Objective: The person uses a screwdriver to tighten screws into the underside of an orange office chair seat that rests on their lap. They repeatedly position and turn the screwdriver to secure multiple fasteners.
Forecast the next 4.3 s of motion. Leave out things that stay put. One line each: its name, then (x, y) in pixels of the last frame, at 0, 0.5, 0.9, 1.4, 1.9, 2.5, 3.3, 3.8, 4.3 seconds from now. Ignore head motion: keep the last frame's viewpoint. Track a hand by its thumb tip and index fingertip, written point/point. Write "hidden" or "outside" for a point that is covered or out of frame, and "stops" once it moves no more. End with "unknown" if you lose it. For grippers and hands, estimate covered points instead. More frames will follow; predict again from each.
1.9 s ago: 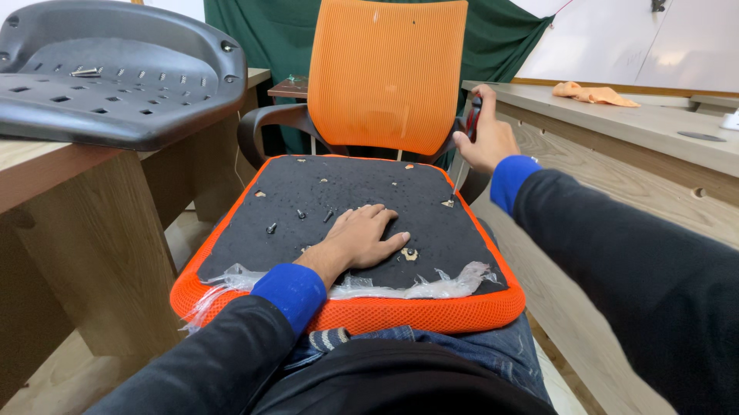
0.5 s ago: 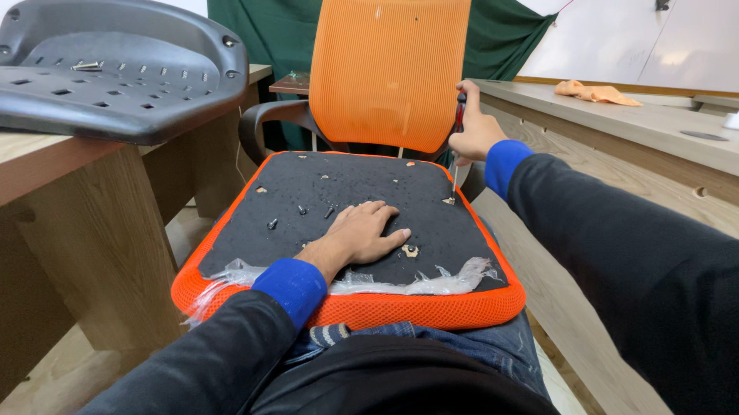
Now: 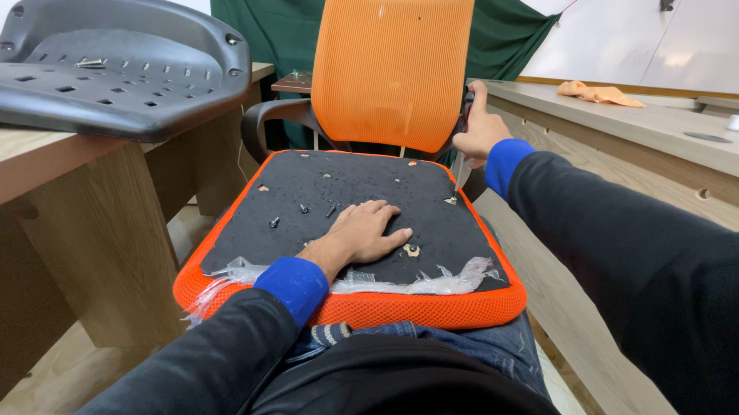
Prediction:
red and black screwdriver: (464, 127) (462, 126) (464, 127) (471, 125) (460, 126) (448, 123) (403, 185) (421, 188) (409, 206)
left hand: (407, 234)/(394, 211) (408, 234)/(395, 211) (408, 234)/(395, 211) (406, 233)/(393, 210) (406, 233)/(393, 210) (406, 232)/(394, 209) (400, 226)/(393, 209) (390, 221)/(390, 213) (389, 220)/(381, 219)
right hand: (460, 138)/(474, 85) (454, 140)/(465, 85) (459, 139)/(468, 86) (461, 138)/(479, 83) (452, 140)/(464, 82) (440, 137)/(449, 85) (403, 192)/(401, 179) (415, 199)/(423, 181) (402, 206)/(408, 198)

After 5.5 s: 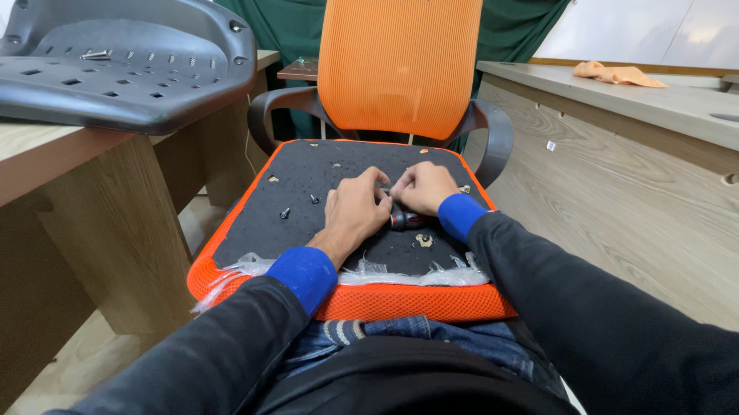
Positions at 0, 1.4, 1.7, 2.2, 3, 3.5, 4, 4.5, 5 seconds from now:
red and black screwdriver: (416, 220) (416, 220) (416, 220) (419, 225) (440, 98) (433, 87) (431, 90) (441, 93) (432, 97)
long silver screw: (387, 190) (408, 168) (403, 163) (403, 163) (403, 163) (403, 163) (404, 164) stops
left hand: (389, 198)/(384, 183) (398, 176)/(395, 163) (399, 186)/(401, 175) (403, 191)/(404, 182) (393, 199)/(410, 183) (396, 212)/(410, 185) (392, 198)/(407, 168) (405, 181)/(395, 166) (408, 166)/(408, 163)
right hand: (399, 191)/(402, 191) (412, 165)/(414, 171) (412, 157)/(415, 168) (433, 239)/(425, 230) (438, 98)/(457, 55) (430, 88)/(453, 44) (430, 96)/(449, 53) (442, 99)/(465, 61) (430, 103)/(453, 67)

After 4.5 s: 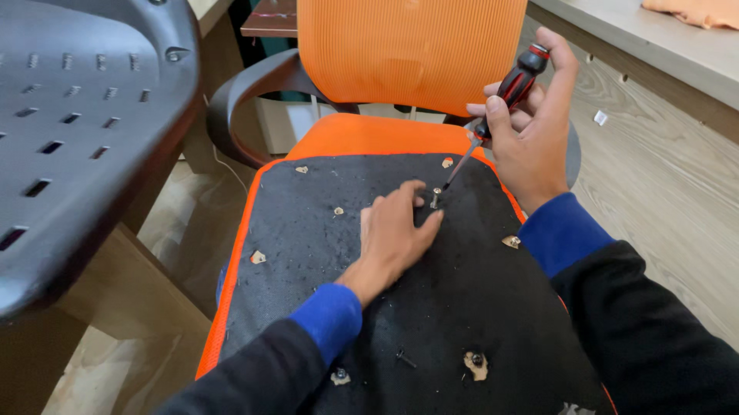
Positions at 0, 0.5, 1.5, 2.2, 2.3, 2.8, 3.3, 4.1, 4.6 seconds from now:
red and black screwdriver: (501, 104) (489, 115) (484, 116) (493, 114) (493, 114) (485, 117) (477, 107) (473, 106) (465, 106)
left hand: (436, 216)/(420, 189) (440, 195)/(439, 185) (440, 193)/(438, 187) (442, 195)/(438, 188) (442, 196)/(438, 187) (442, 196)/(438, 188) (439, 201)/(437, 187) (452, 232)/(439, 201) (455, 233)/(440, 201)
right hand: (497, 104)/(546, 46) (479, 112)/(525, 60) (466, 117)/(515, 67) (471, 115)/(523, 66) (470, 119)/(522, 70) (468, 117)/(513, 65) (468, 112)/(497, 48) (465, 110)/(493, 40) (457, 107)/(484, 44)

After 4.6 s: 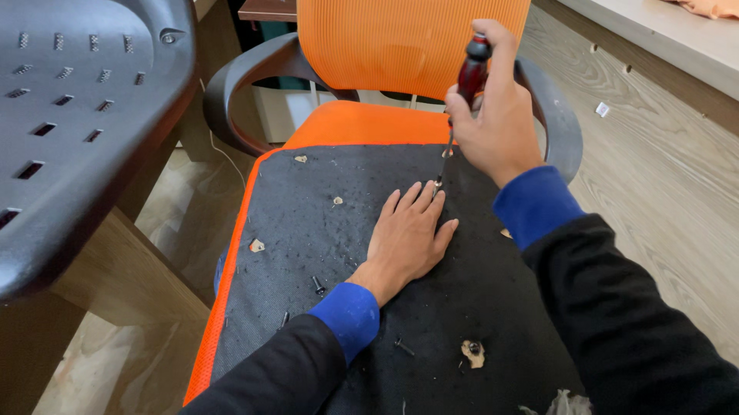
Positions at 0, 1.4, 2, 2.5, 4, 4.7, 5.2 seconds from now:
red and black screwdriver: (465, 95) (475, 96) (467, 103) (475, 98) (483, 96) (466, 101) (473, 101)
right hand: (457, 95)/(486, 29) (463, 93)/(497, 20) (454, 109)/(491, 31) (456, 105)/(498, 24) (464, 103)/(508, 24) (451, 111)/(485, 34) (456, 101)/(494, 21)

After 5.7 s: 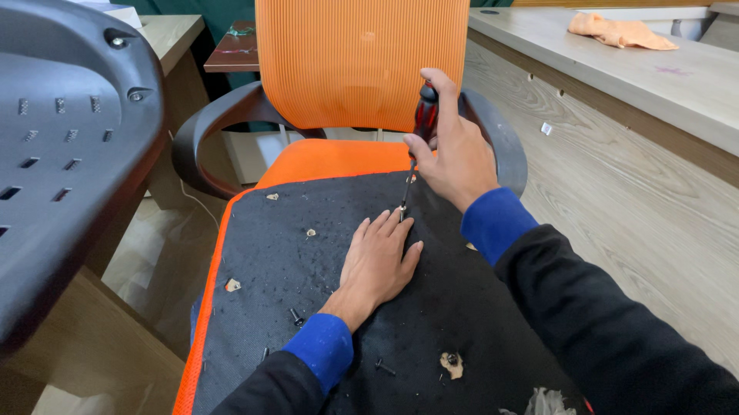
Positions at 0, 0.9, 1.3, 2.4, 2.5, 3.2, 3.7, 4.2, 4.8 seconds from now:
left hand: (419, 246)/(407, 218) (417, 246)/(406, 218) (416, 245)/(405, 218) (423, 246)/(405, 192) (420, 245)/(394, 200) (422, 245)/(394, 204) (423, 244)/(396, 209) stops
right hand: (411, 142)/(432, 76) (413, 139)/(430, 74) (419, 140)/(438, 72) (411, 138)/(430, 70) (409, 142)/(431, 76) (412, 137)/(426, 73) (406, 125)/(422, 64) (414, 127)/(425, 64) (415, 129)/(439, 72)

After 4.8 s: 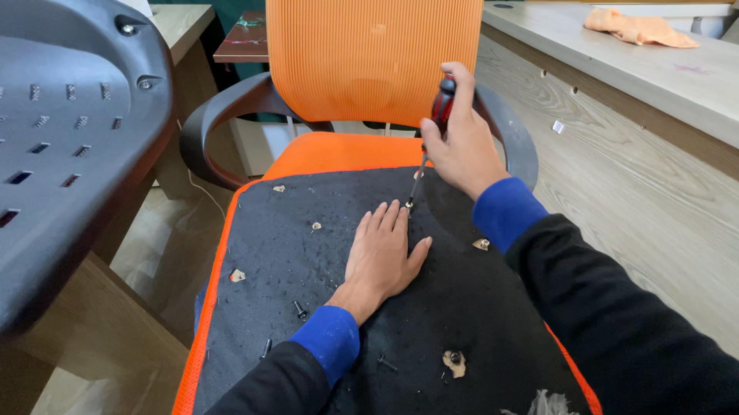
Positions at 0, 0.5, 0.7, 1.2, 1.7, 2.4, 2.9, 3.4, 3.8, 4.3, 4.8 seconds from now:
red and black screwdriver: (436, 124) (446, 125) (444, 125) (420, 122) (419, 124) (427, 123) (429, 122) (427, 128) (427, 123) (431, 127) (436, 125)
left hand: (427, 240)/(400, 207) (427, 242)/(401, 208) (428, 242)/(400, 208) (427, 240)/(399, 206) (426, 240)/(400, 206) (427, 239)/(400, 205) (428, 239)/(401, 204) (416, 236)/(384, 188) (415, 233)/(385, 190) stops
right hand: (424, 123)/(451, 64) (440, 131)/(461, 68) (430, 130)/(455, 71) (411, 129)/(421, 63) (405, 134)/(422, 72) (416, 132)/(439, 68) (415, 123)/(436, 61) (424, 130)/(437, 71) (418, 132)/(435, 69) (419, 130)/(445, 74) (428, 125)/(453, 68)

